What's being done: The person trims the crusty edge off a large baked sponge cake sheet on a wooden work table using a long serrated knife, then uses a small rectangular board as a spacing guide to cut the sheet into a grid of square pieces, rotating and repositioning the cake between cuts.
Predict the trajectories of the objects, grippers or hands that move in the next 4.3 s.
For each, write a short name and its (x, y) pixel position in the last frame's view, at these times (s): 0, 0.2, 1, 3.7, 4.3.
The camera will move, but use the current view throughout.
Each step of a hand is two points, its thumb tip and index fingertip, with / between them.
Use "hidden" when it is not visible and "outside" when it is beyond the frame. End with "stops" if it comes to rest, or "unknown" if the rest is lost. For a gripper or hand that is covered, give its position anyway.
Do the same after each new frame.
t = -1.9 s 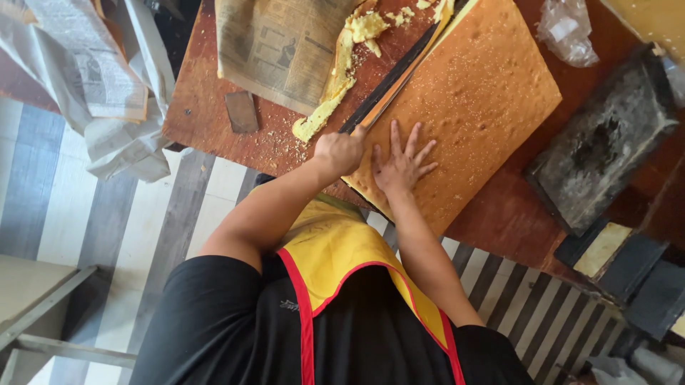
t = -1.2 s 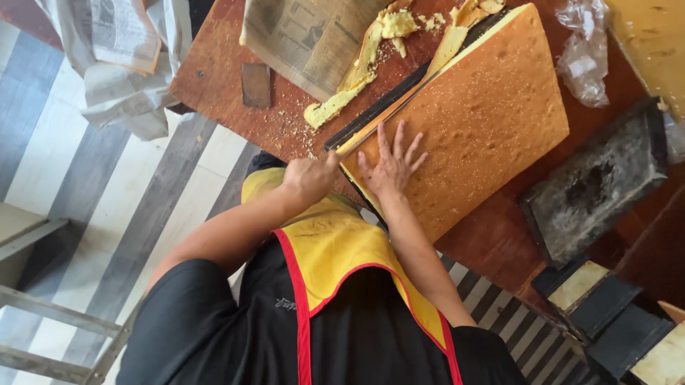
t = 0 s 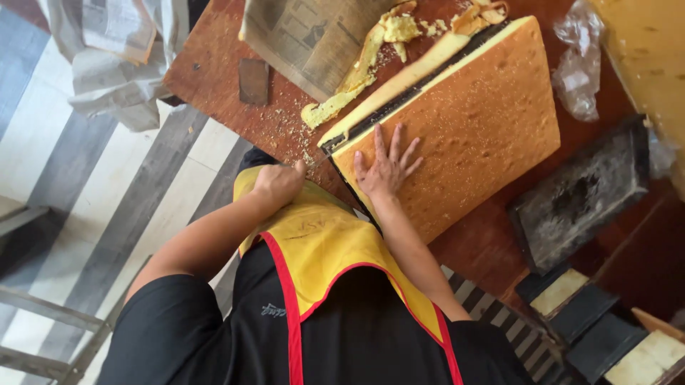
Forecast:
large golden sponge cake sheet: (455, 130) (455, 130) (455, 130) (450, 65) (448, 121)
long serrated knife: (348, 139) (370, 120) (421, 90) hidden outside
left hand: (298, 178)/(296, 171) (328, 165)/(316, 158) (371, 130)/(371, 123) unknown
right hand: (358, 152)/(380, 126) (358, 153)/(378, 125) (377, 170)/(408, 148) (399, 187)/(396, 188) (330, 169)/(326, 163)

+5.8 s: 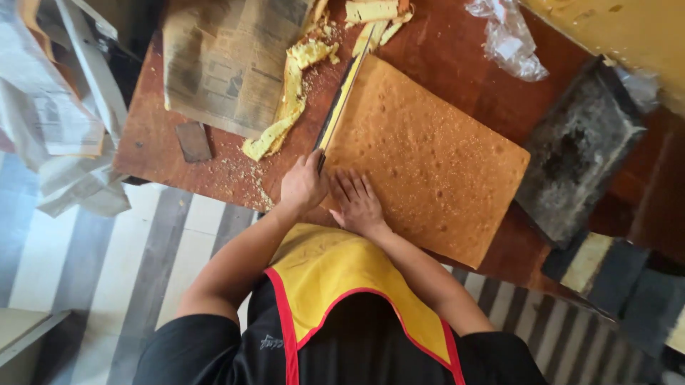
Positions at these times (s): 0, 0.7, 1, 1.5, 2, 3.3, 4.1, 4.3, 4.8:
long serrated knife: (345, 96) (349, 86) (348, 81) (340, 84) (340, 87) (333, 90) (314, 131) (320, 117) (318, 132)
left hand: (325, 171)/(319, 149) (330, 154)/(326, 133) (326, 149)/(323, 132) (321, 148)/(319, 133) (318, 143)/(319, 129) (313, 141)/(318, 132) (291, 195)/(294, 171) (297, 182)/(297, 157) (296, 189)/(293, 188)
right hand: (332, 209)/(333, 177) (353, 109)/(364, 82) (365, 78)/(375, 50) (366, 75)/(373, 49) (364, 74)/(372, 48) (327, 166)/(338, 133) (323, 171)/(329, 139) stops

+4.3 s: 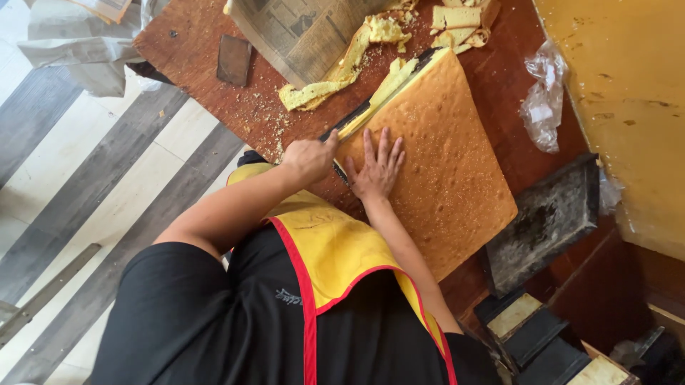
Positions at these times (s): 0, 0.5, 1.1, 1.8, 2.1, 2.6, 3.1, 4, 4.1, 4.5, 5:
large golden sponge cake sheet: (428, 160) (428, 160) (428, 160) (426, 174) (423, 167) (397, 168) (394, 185) (435, 133) (438, 139) (442, 146) (447, 113)
long serrated knife: (375, 105) (362, 117) (364, 113) (376, 97) (377, 106) (365, 92) (435, 60) (400, 73) (395, 73) outside (380, 50)
small brown rectangular board: (233, 60) (233, 60) (233, 60) (233, 60) (233, 60) (233, 60) (233, 60) (233, 60) (233, 60) (233, 60) (345, 126)
left hand: (321, 156)/(330, 130) (314, 160)/(309, 158) (310, 156)/(305, 148) (322, 152)/(325, 149) (320, 143)/(325, 140) (301, 114)/(304, 117) (375, 92)/(383, 94) (352, 138)/(360, 130) (338, 127)/(341, 121) (271, 57)/(245, 40) (334, 141)/(338, 113)
right hand: (346, 156)/(366, 128) (348, 153)/(368, 127) (352, 153)/(373, 126) (434, 270)/(433, 280) (429, 263)/(411, 257) (395, 271)/(376, 264) (359, 288)/(343, 280) (431, 212)/(429, 212) (433, 216)/(418, 213) (415, 220)/(402, 220) (385, 162)/(394, 144)

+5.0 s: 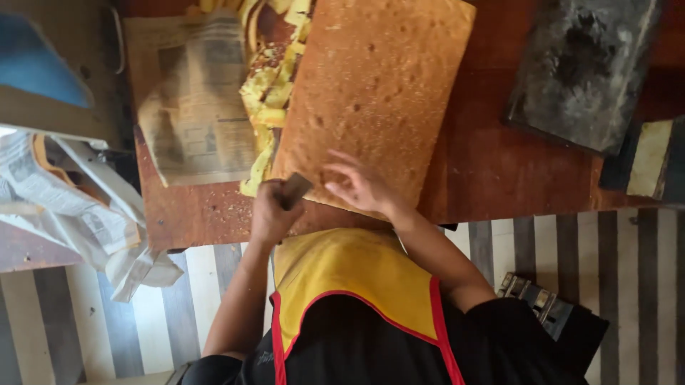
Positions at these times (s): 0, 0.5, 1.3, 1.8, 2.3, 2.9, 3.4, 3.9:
long serrated knife: (266, 128) (358, 101) (451, 40) (436, 48) (427, 50) (417, 82) (415, 91) (405, 122)
small brown rectangular board: (294, 189) (403, 128) (470, 2) outside (444, 31) (433, 74) (420, 114) (414, 134)
left hand: (298, 204)/(283, 188) (350, 170)/(349, 157) (434, 107)/(428, 74) (416, 113)/(415, 80) (401, 116)/(404, 81) (389, 157)/(390, 120) (389, 154)/(395, 118) (385, 187)/(385, 150)
right hand: (331, 185)/(328, 167) (402, 138)/(410, 121) (462, 22)/outside (458, 22)/outside (461, 46)/(452, 21) (433, 93)/(438, 64) (428, 128)/(428, 103) (417, 149)/(420, 124)

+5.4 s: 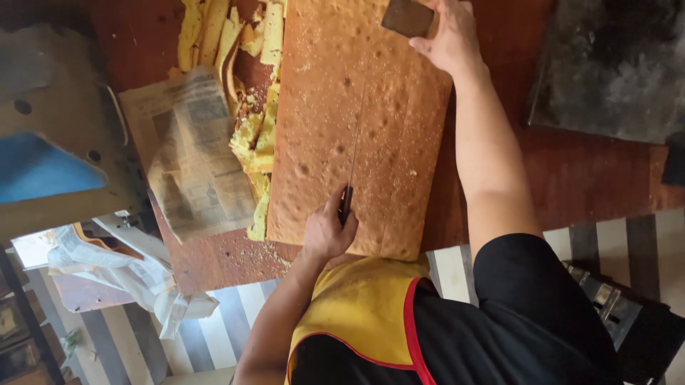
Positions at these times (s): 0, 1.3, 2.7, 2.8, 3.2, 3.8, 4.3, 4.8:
long serrated knife: (358, 123) (361, 106) (356, 149) (356, 149) (354, 151) (349, 188) (348, 221) (310, 138)
small brown rectangular board: (408, 17) hidden (374, 164) (374, 165) (373, 160) (369, 207) (370, 196) (374, 105)
left hand: (350, 212)/(340, 183) (344, 183)/(341, 151) (347, 218)/(343, 185) (347, 215)/(343, 183) (346, 213)/(340, 184) (350, 255)/(341, 222) (347, 278)/(339, 250) (324, 219)/(307, 192)

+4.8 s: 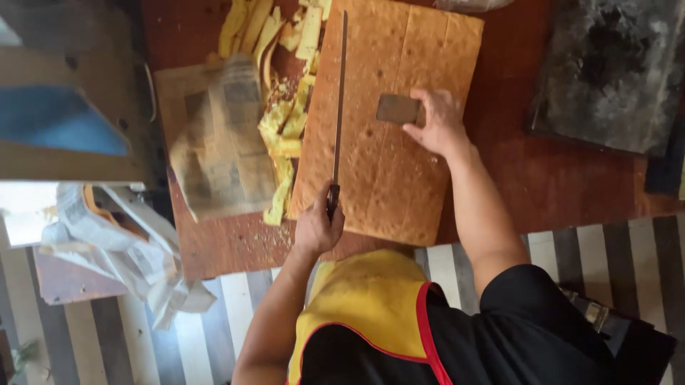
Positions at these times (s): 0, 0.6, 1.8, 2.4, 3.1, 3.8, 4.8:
long serrated knife: (338, 126) (355, 69) (345, 83) (341, 88) (335, 139) (328, 171) (287, 112)
small brown rectangular board: (398, 109) (391, 11) (368, 86) (365, 84) (353, 167) (350, 171) (358, 127)
left hand: (337, 206)/(325, 177) (343, 150)/(336, 121) (331, 148)/(334, 119) (327, 154)/(329, 125) (326, 201)/(324, 173) (318, 239)/(318, 209) (294, 194)/(280, 169)
right hand: (405, 128)/(414, 90) (398, 26)/outside (375, 107)/(378, 79) (374, 105)/(376, 79) (361, 185)/(360, 161) (359, 190)/(358, 168) (365, 143)/(366, 115)

